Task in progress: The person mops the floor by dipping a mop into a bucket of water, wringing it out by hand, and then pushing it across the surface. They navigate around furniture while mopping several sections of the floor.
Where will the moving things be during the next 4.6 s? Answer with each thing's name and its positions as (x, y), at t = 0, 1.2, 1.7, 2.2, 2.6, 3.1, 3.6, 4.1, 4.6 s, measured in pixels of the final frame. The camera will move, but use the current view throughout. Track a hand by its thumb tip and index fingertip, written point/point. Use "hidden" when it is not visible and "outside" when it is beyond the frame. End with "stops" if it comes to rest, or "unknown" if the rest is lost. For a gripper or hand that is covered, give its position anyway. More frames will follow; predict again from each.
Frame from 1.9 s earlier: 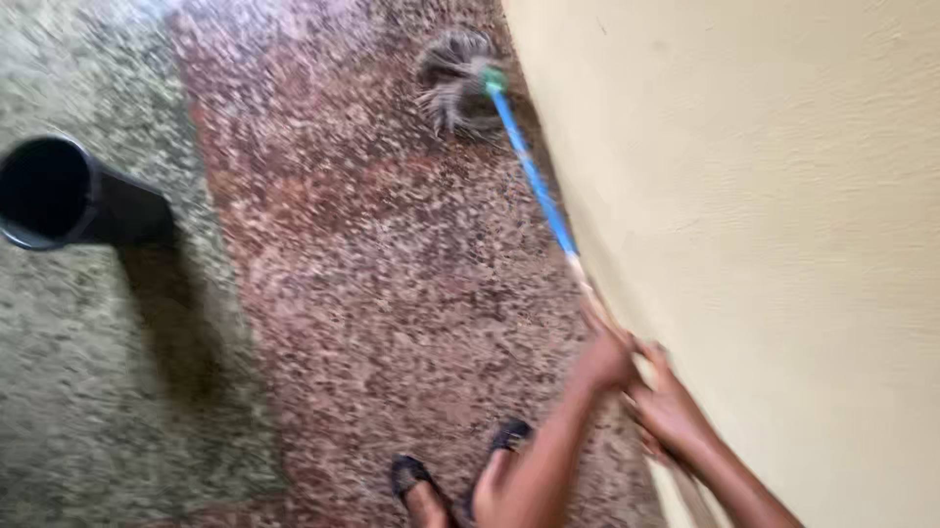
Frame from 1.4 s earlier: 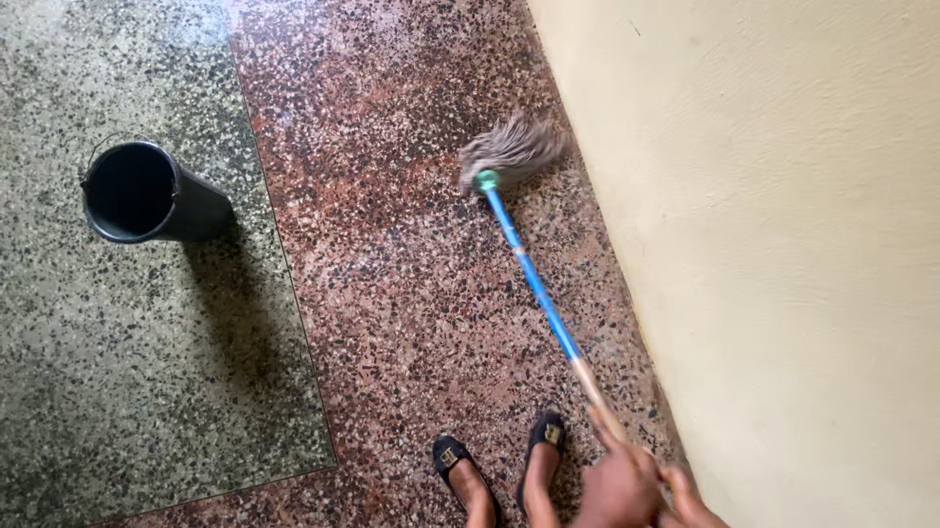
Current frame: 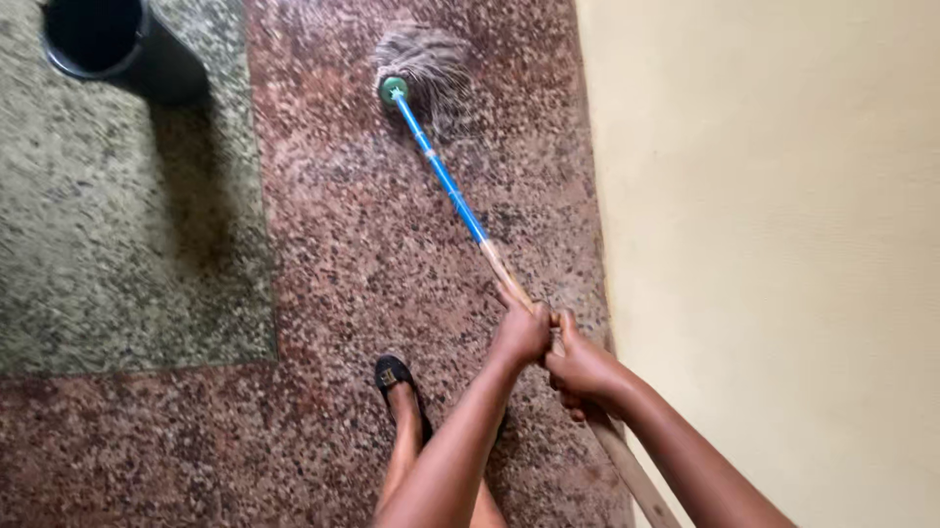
string mop with blue and wooden handle: (482, 239) (482, 305) (447, 250) (400, 316) (380, 277) (247, 310) (224, 257) (180, 269) (135, 210)
left hand: (548, 313)/(533, 315) (561, 364)/(542, 363) (508, 314)/(460, 290) (477, 371)/(481, 375) (452, 334)/(424, 321) (340, 341)/(351, 342) (309, 288)/(285, 289) (287, 279)/(252, 296) (231, 226)/(217, 237)
right hand: (551, 361)/(572, 326) (565, 415)/(574, 372) (490, 380)/(509, 333) (493, 429)/(498, 382) (462, 398)/(475, 352) (321, 401)/(332, 357) (282, 352)/(299, 316) (255, 324)/(267, 287) (187, 282)/(202, 250)

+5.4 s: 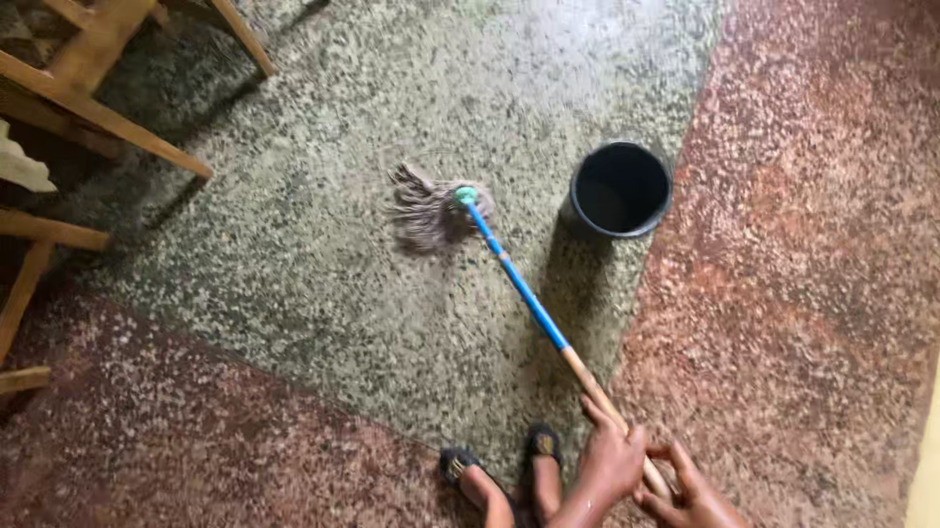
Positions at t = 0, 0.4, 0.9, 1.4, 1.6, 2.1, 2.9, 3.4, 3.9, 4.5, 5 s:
string mop with blue and wooden handle: (562, 346) (470, 227) (466, 287) (408, 202) (344, 198) (399, 254) (271, 166) (180, 91) (213, 125) (210, 118) (315, 225)
left hand: (635, 422)/(572, 394) (525, 282)/(482, 265) (543, 341)/(489, 333) (465, 251)/(424, 246) (409, 250)/(371, 244) (452, 299)/(409, 288) (351, 203)/(348, 221) (259, 132)/(238, 145) (299, 157)/(261, 165) (281, 169)/(255, 170) (378, 287)/(362, 282)
right hand: (631, 485)/(638, 450) (511, 321)/(528, 304) (553, 389)/(555, 365) (461, 290)/(474, 276) (409, 292)/(428, 270) (474, 337)/(478, 334) (329, 222)/(336, 204) (234, 141)/(234, 113) (282, 175)/(289, 158) (260, 200)/(283, 179) (332, 324)/(356, 307)

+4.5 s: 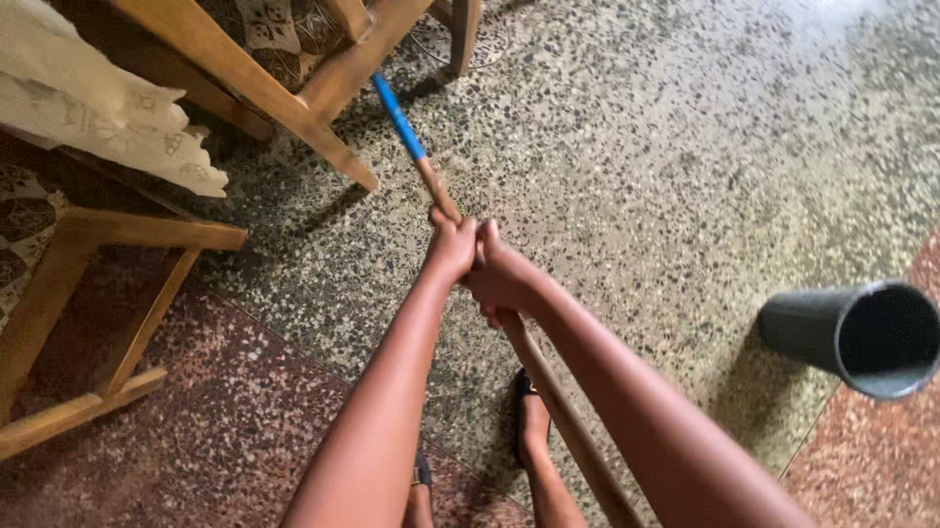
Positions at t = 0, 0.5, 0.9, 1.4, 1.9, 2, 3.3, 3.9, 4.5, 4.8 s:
string mop with blue and wooden handle: (420, 158) (538, 331) (525, 271) (550, 437) (566, 409) (549, 398) (454, 490) (506, 397) outside (605, 451)
left hand: (477, 225)/(437, 211) (607, 428)/(565, 395) (560, 366)/(517, 318) outside/(538, 478) (583, 492)/(539, 424) (569, 481)/(525, 415) outside/(443, 526) (517, 487)/(484, 418) outside (589, 522)/(564, 445)
right hand: (476, 284)/(495, 253) (591, 503)/(605, 474) (519, 419)/(546, 396) outside outside outside outside outside/(515, 520) outside outside

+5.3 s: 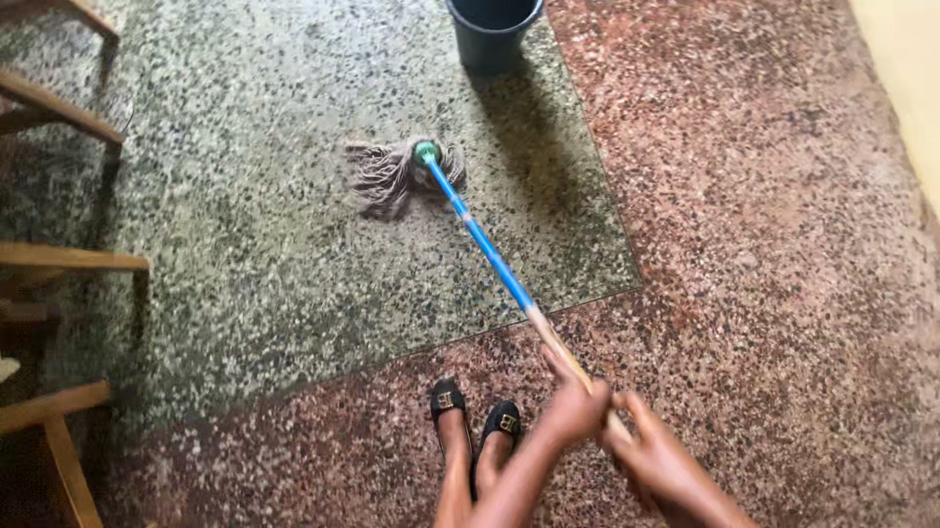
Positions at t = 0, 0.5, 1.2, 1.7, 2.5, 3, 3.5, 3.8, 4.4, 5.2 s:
string mop with blue and wooden handle: (529, 307) (463, 260) (579, 221) (639, 328) (642, 272) (715, 217) (700, 262) (793, 260) (753, 183) (805, 137)
left hand: (601, 398)/(535, 366) (508, 328)/(476, 313) (601, 293)/(582, 293) (681, 423)/(648, 411) (687, 359)/(629, 322) (718, 295)/(669, 272) (749, 352)/(707, 329) (827, 349)/(765, 316) (784, 278)/(754, 272) (798, 230)/(758, 218)
right hand: (598, 430)/(603, 411) (507, 375)/(514, 344) (599, 335)/(605, 312) (698, 470)/(696, 441) (705, 394)/(705, 366) (764, 320)/(758, 297) (766, 401)/(762, 376) (824, 394)/(826, 371) (852, 301)/(843, 269) (883, 246)/(879, 211)

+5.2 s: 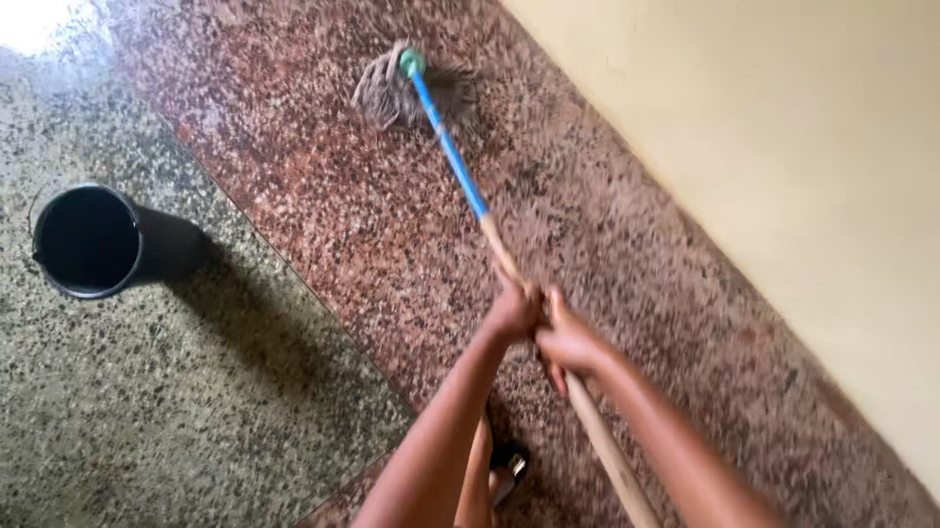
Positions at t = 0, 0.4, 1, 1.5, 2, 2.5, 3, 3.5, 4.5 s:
string mop with blue and wooden handle: (483, 214) (604, 275) (547, 112) (490, 163) (368, 172) (342, 202) (351, 205) (396, 218) (527, 285)
black plastic bucket: (112, 242) (112, 242) (112, 242) (112, 242) (112, 242) (194, 210) (232, 241) (248, 238) (248, 238)
left hand: (538, 290)/(508, 282) (690, 374)/(678, 375) (594, 182)/(572, 184) (423, 236)/(423, 246) (313, 248)/(331, 259) (264, 268)/(266, 282) (338, 301)/(341, 321) (361, 291)/(363, 298) (452, 246)/(450, 231)
right hand: (542, 340)/(550, 287) (684, 402)/(685, 369) (600, 197)/(602, 179) (535, 247)/(546, 203) (391, 233)/(413, 230) (370, 248)/(386, 253) (391, 251)/(404, 257) (452, 275)/(465, 275) (379, 200)/(393, 186)

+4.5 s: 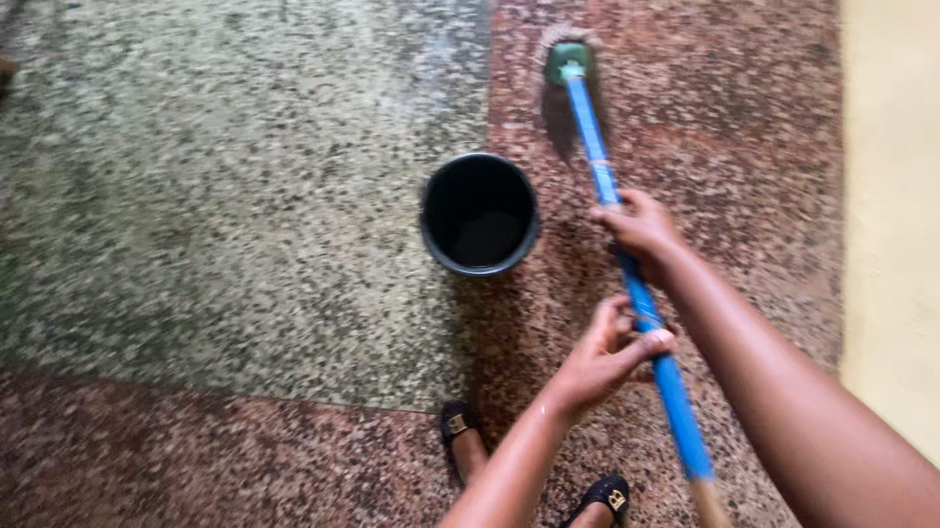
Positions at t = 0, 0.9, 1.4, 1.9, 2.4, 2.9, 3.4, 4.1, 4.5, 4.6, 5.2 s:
string mop with blue and wooden handle: (679, 418) (649, 397) (636, 428) (625, 398) (597, 398) (578, 372) (583, 375) (573, 359) (567, 325) (571, 339) (582, 360)
left hand: (648, 337)/(636, 305) (474, 243)/(478, 251) (518, 259)/(480, 261) (491, 271)/(488, 281) (501, 263)/(512, 283) (447, 242)/(472, 279) (480, 241)/(485, 247) (469, 249)/(482, 254) (501, 211)/(508, 227) (513, 224)/(513, 236) (514, 217)/(506, 219)
right hand: (582, 214)/(596, 205) (643, 416)/(639, 400) (554, 338)/(549, 338) (516, 280)/(518, 287) (518, 268)/(528, 291) (489, 258)/(494, 251) (491, 286)/(496, 268) (510, 234)/(489, 254) (500, 181)/(480, 196) (491, 195)/(486, 202) (487, 199)/(503, 209)

